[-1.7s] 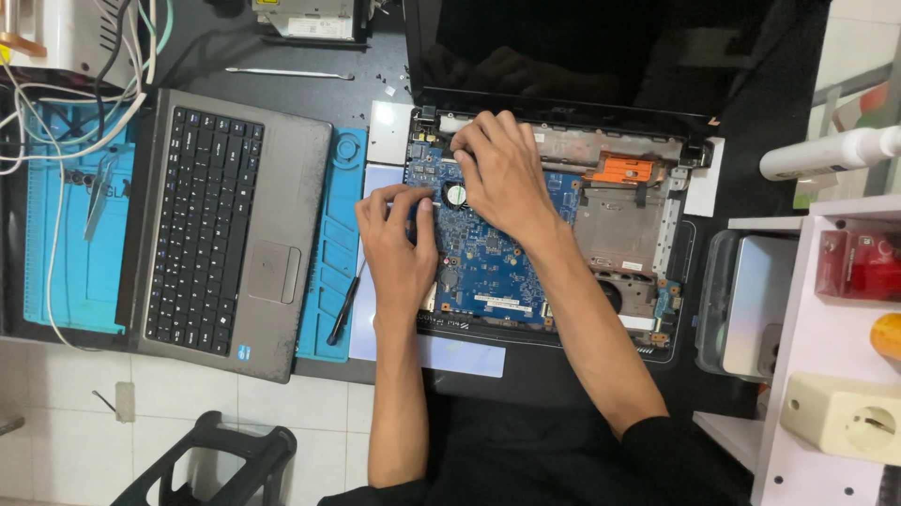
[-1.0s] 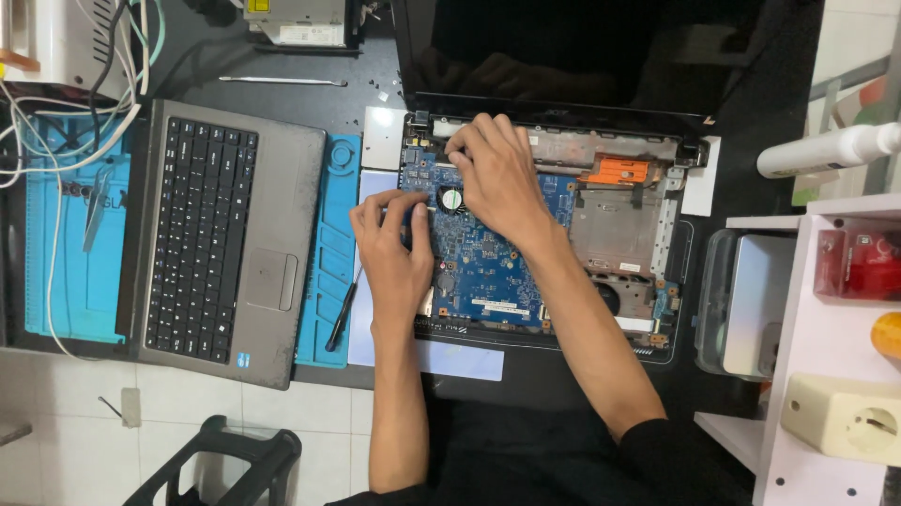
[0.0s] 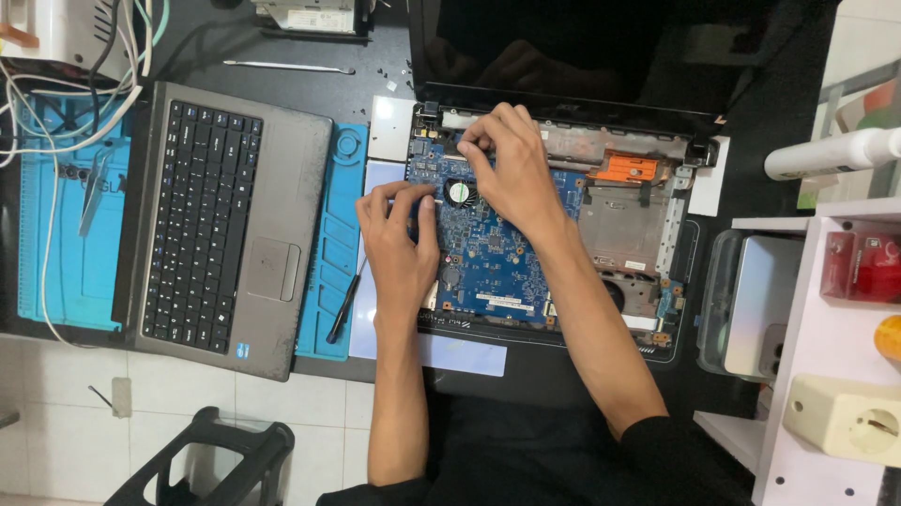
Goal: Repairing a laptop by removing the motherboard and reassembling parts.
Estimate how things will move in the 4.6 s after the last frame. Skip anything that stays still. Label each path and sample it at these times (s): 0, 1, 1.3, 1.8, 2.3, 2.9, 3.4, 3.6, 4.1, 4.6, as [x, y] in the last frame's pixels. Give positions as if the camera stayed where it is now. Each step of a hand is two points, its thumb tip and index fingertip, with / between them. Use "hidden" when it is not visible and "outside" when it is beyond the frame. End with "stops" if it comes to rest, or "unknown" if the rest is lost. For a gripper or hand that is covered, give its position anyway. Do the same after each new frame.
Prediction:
left hand: [429, 201]/[431, 190] [432, 195]/[430, 184] [449, 165]/[435, 146] [449, 163]/[440, 140] [448, 163]/[443, 144] [445, 145]/[444, 135] [448, 144]/[452, 126] [448, 144]/[455, 131] [446, 143]/[452, 142] [441, 142]/[449, 146]

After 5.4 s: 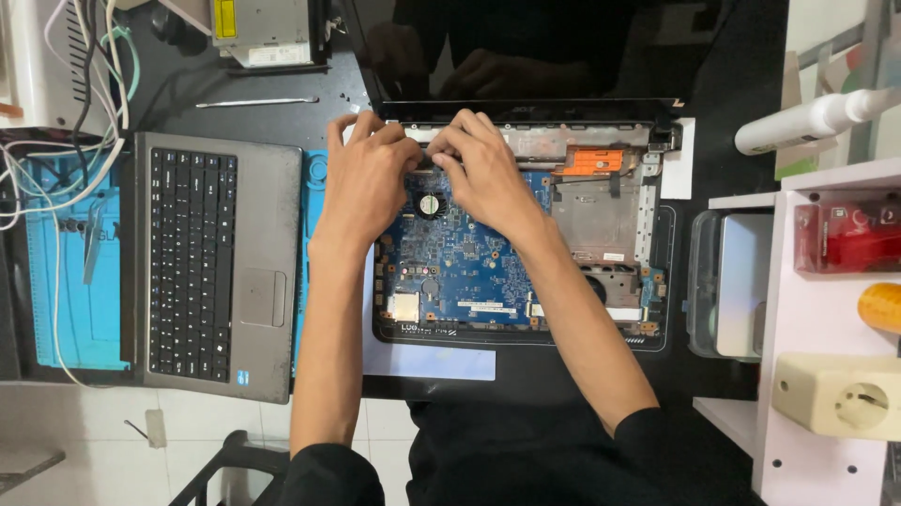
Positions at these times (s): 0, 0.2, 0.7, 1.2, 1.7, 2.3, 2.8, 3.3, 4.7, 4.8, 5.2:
left hand: [405, 161]/[412, 165] [409, 161]/[416, 161] [404, 168]/[422, 156] [402, 170]/[419, 161] [406, 176]/[422, 163] [390, 174]/[409, 160] [395, 187]/[410, 169] [397, 195]/[417, 161] [384, 182]/[394, 143] [385, 179]/[396, 142] [396, 176]/[399, 145]
right hand: [439, 158]/[439, 153] [441, 154]/[441, 148] [445, 154]/[444, 142] [446, 152]/[443, 144] [446, 153]/[442, 142] [438, 159]/[433, 153] [437, 164]/[432, 154] [437, 166]/[433, 158] [429, 175]/[418, 159] stops

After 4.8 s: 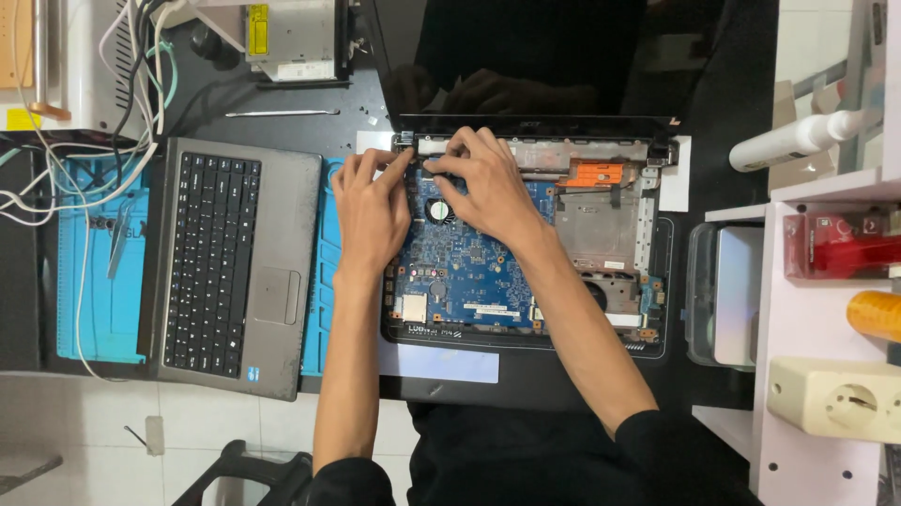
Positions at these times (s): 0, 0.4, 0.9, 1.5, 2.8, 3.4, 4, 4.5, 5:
left hand: [397, 184]/[409, 150] [408, 181]/[413, 152] [405, 184]/[416, 145] [414, 185]/[417, 147] [395, 189]/[415, 156] [400, 179]/[416, 159] [392, 170]/[411, 142] [385, 167]/[411, 142] [385, 158]/[411, 146]
right hand: [440, 182]/[429, 166] [440, 181]/[430, 165] [439, 181]/[430, 165] [441, 182]/[430, 166] [438, 184]/[424, 143] [437, 183]/[423, 141] [438, 185]/[424, 143] [439, 187]/[424, 151] [436, 189]/[421, 160]

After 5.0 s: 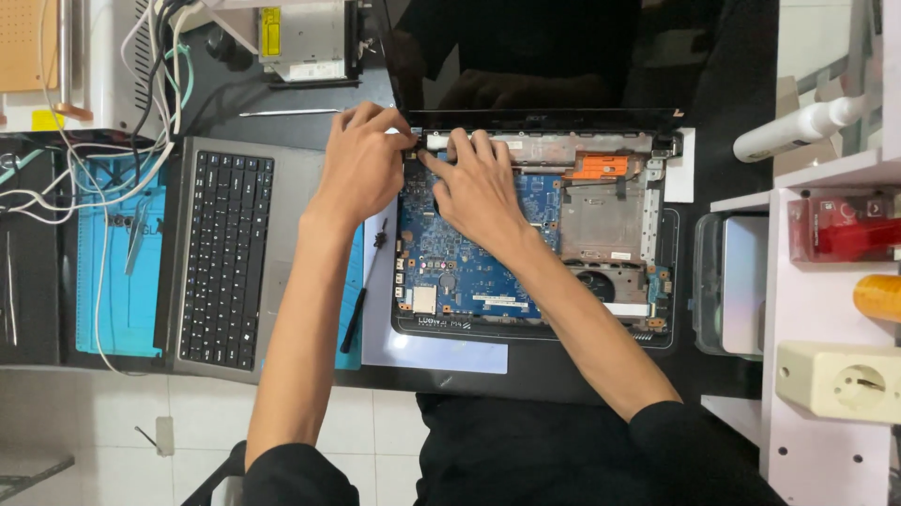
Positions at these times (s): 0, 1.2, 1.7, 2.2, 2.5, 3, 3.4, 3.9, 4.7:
black laptop screen lid: [542, 55] [542, 55] [548, 52] [553, 50] [558, 57] [562, 92] [568, 110] [571, 146] [570, 158]
left hand: [388, 152]/[413, 140] [410, 143]/[407, 139] [412, 153]/[407, 139] [403, 177]/[411, 151] [407, 168]/[404, 149] [408, 148]/[395, 146] [409, 153]/[389, 163] [389, 147]/[387, 150] [400, 144]/[386, 155]
right hand: [438, 183]/[423, 154] [517, 38]/outside unknown

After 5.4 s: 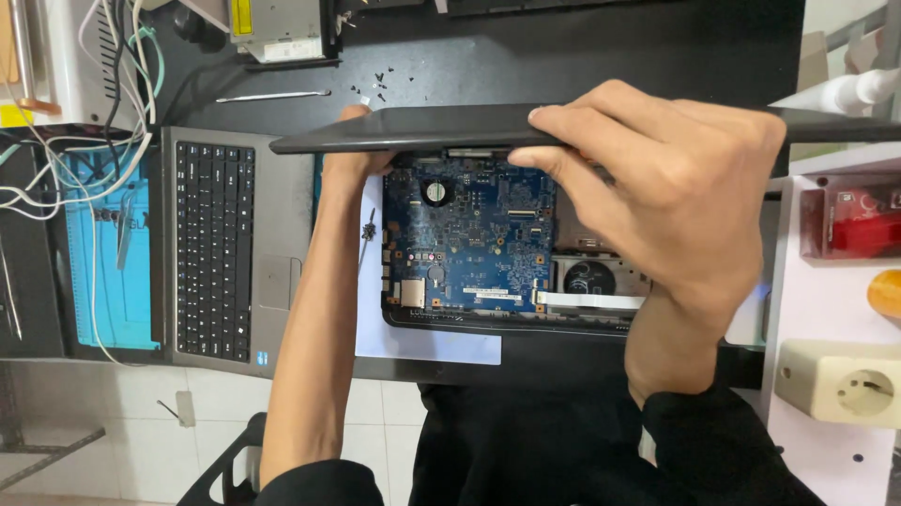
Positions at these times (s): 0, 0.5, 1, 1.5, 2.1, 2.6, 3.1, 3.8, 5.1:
black laptop screen lid: [563, 126] [532, 79] [528, 65] [526, 54] [528, 47] hidden hidden outside outside
left hand: [402, 129]/[390, 136] [402, 137]/[390, 104] [400, 130]/[390, 129] [394, 126]/[378, 135] [391, 124]/[380, 132] [399, 123]/[381, 129] [356, 119]/[350, 130] [352, 304]/[342, 302] [243, 326]/[182, 355]
right hand: [524, 140]/[551, 120] [552, 85]/[563, 58] unknown

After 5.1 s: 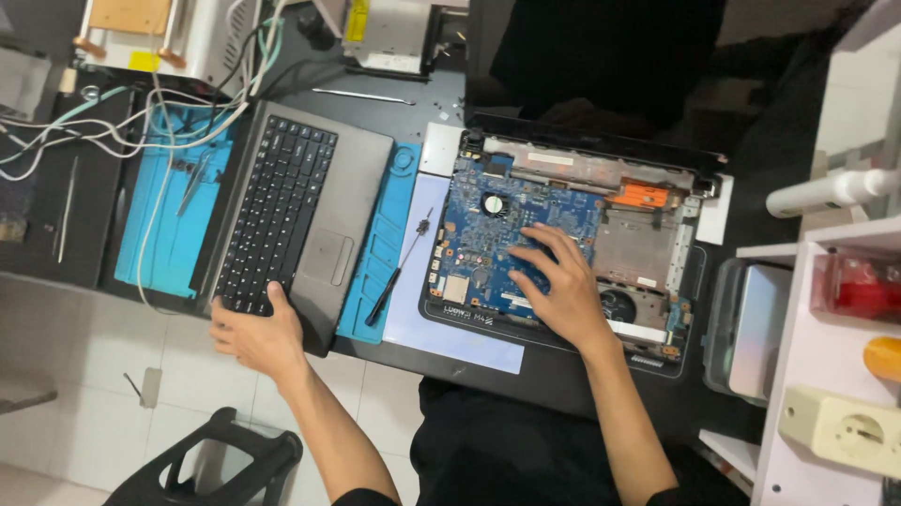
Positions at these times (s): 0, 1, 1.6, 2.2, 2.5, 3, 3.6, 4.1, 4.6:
gray keyboard and palmrest cover: [298, 225] [285, 241] [418, 295] [560, 254] [577, 252] [593, 233] [614, 204] [643, 164] [625, 221]
left hand: [276, 288]/[211, 301] [197, 338]/[213, 330] [267, 286]/[287, 279] [420, 193]/[429, 175] [417, 206]/[441, 183] [394, 221]/[435, 166] [476, 205]/[459, 164] [490, 129]/[474, 121] [475, 240]/[465, 205]
right hand: [513, 274]/[514, 254] [516, 276]/[518, 254] [690, 244]/[621, 213] [704, 304]/[690, 277] [731, 298]/[707, 290] [776, 295]/[741, 257] [859, 294]/[781, 246] outside [843, 332]/[810, 290]

